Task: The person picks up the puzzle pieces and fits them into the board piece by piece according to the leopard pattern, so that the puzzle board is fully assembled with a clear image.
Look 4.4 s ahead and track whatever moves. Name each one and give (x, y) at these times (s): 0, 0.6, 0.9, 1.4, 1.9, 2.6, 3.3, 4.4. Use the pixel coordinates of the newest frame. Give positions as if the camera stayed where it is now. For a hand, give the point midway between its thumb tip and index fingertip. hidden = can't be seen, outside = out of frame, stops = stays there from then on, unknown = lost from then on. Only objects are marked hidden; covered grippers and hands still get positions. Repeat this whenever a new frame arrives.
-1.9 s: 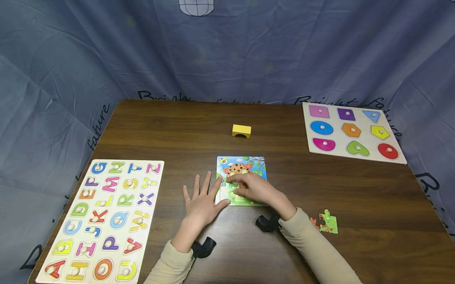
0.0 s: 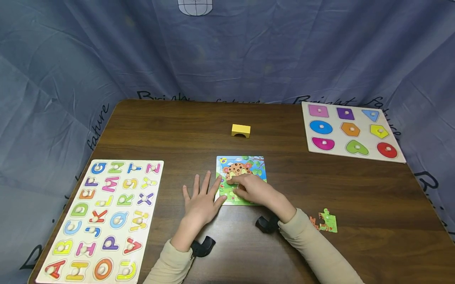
leopard body jigsaw piece: (312, 221) (312, 221) (312, 221) (312, 221) (312, 221) (312, 221) (309, 223) (259, 192)
right hand: (235, 188) (234, 190) (234, 192) (234, 192) (234, 191) (270, 187) (315, 224) (266, 195)

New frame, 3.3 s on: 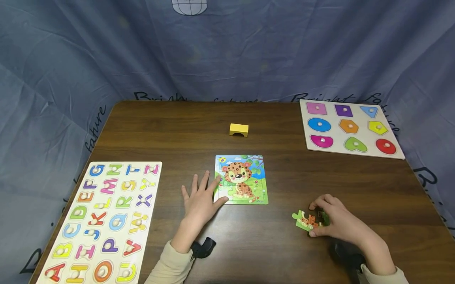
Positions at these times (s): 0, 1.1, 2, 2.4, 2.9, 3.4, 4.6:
leopard body jigsaw piece: (307, 222) (257, 191) (242, 193) stops
right hand: (314, 222) (265, 194) (247, 193) (246, 194) (247, 196) (250, 204) (331, 223)

